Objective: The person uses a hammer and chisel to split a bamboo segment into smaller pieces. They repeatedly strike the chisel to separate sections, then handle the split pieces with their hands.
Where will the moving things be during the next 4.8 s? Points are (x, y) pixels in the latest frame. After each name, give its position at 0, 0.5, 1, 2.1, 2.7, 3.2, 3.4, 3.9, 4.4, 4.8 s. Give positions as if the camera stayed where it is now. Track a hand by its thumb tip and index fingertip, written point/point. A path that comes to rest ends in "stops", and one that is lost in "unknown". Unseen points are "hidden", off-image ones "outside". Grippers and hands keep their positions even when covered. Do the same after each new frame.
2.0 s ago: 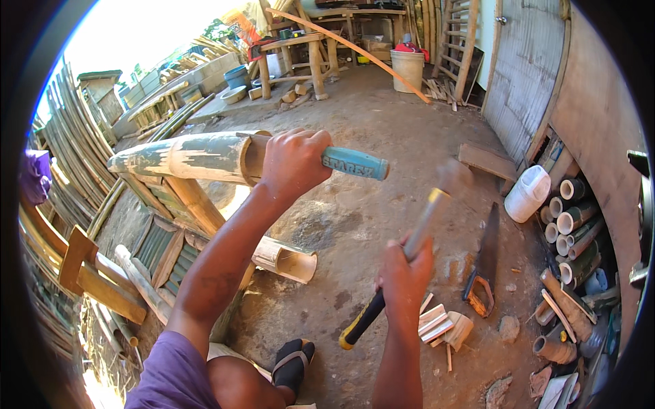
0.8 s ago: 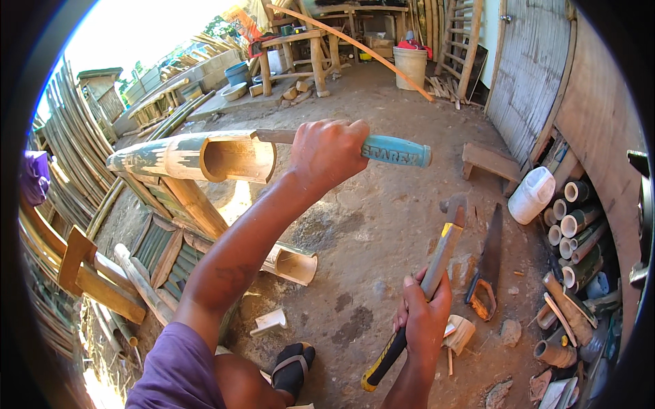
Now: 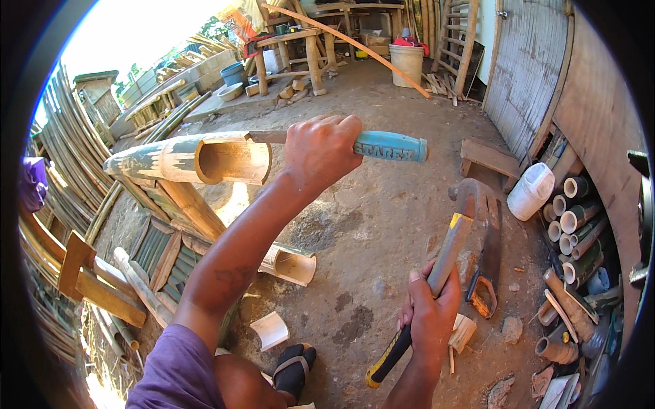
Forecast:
claw hammer with yellow and black handle: (435, 281) (453, 273) (401, 241) (380, 269) (410, 295) (407, 296) (410, 294) (439, 285) (382, 275) (385, 287)
chisel with blue handle: (348, 142) (347, 145) (341, 142) (275, 211) (355, 196) (348, 193) (347, 190) (346, 193) (338, 187) (303, 236)
left hand: (358, 144)/(347, 137) (351, 144)/(347, 137) (349, 143)/(345, 137) (287, 204)/(281, 198) (375, 190)/(361, 193) (359, 193)/(362, 181) (358, 193)/(360, 182) (354, 195)/(355, 185) (339, 186)/(337, 179) (315, 229)/(312, 223)
right hand: (415, 274)/(426, 272) (423, 258)/(433, 257) (404, 238)/(411, 237) (365, 261)/(376, 259) (397, 285)/(407, 287) (392, 289)/(403, 286) (395, 286)/(405, 286) (417, 272)/(429, 274) (381, 270)/(389, 266) (373, 278)/(382, 279)

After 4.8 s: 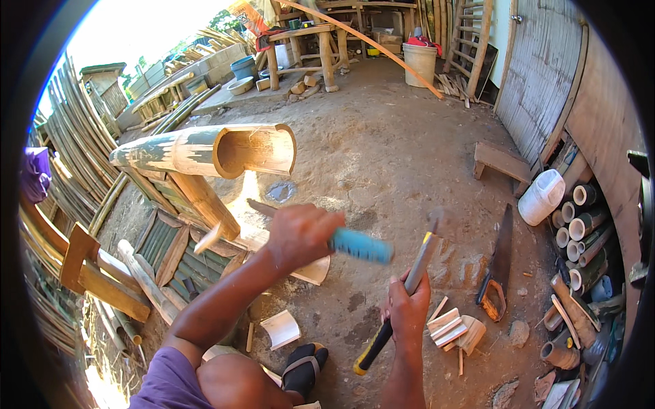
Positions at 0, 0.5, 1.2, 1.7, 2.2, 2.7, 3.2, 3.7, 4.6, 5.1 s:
claw hammer with yellow and black handle: (407, 289) (397, 327) stops
chisel with blue handle: (325, 235) (340, 276) (449, 315) stops
curved bamboo piece with pale inside: (280, 329) (280, 329) (280, 329) (280, 329) (293, 329) (352, 302) (298, 326) (298, 323) (355, 304) (503, 316)
thin bamboo strip: (250, 336) (250, 336) (250, 336) (250, 336) (252, 333) (249, 328) (260, 325) (262, 328) (301, 271) (467, 297)
thin bamboo strip: (208, 239) hidden hidden hidden hidden hidden hidden hidden (308, 289) hidden
left hand: (338, 229)/(335, 222) (339, 282)/(339, 279) (368, 283)/(369, 279) (267, 300)/(269, 300) (257, 344)/(252, 340) (262, 334)/(256, 331) (264, 338)/(267, 332) (261, 333)/(260, 329) (309, 279)/(296, 265) (454, 300)/(451, 293)
right hand: (394, 280)/(403, 280) (394, 318)/(406, 311) (441, 318)/(455, 309) (300, 326)/(307, 321) (306, 327)/(315, 319) (361, 316)/(366, 308) (309, 332)/(313, 324) (309, 330)/(313, 321) (367, 312)/(372, 303) (503, 335)/(508, 317)

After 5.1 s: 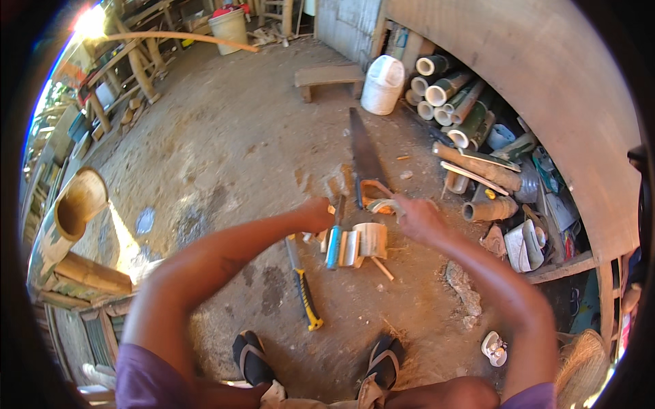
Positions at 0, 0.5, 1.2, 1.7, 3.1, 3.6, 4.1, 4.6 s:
chisel with blue handle: (336, 235) (336, 235) (334, 231) (327, 234) (342, 221) (363, 222) (405, 231) (403, 228)
curved bamboo piece with pale inside: (384, 207) (369, 235) (371, 236) (371, 236) (371, 236) hidden hidden hidden
thin bamboo strip: (332, 210) (350, 231) (387, 226) (399, 227) stops
curved green bamboo piece: (374, 240) (374, 240) (374, 240) (374, 240) (383, 227) (375, 234) stops
left hand: (329, 219)/(324, 214) (357, 235)/(347, 224) (336, 255)/(324, 242) (333, 253)/(318, 243) (346, 233)/(335, 235) (357, 235)/(358, 231) (352, 244)/(351, 236) (313, 256)/(306, 248)
right hand: (402, 223)/(396, 204) (375, 246)/(378, 226) (387, 235)/(397, 217) (346, 265)/(353, 251) (374, 241)/(400, 223) (370, 240)/(383, 228) (399, 244)/(408, 228) (333, 283)/(330, 271)

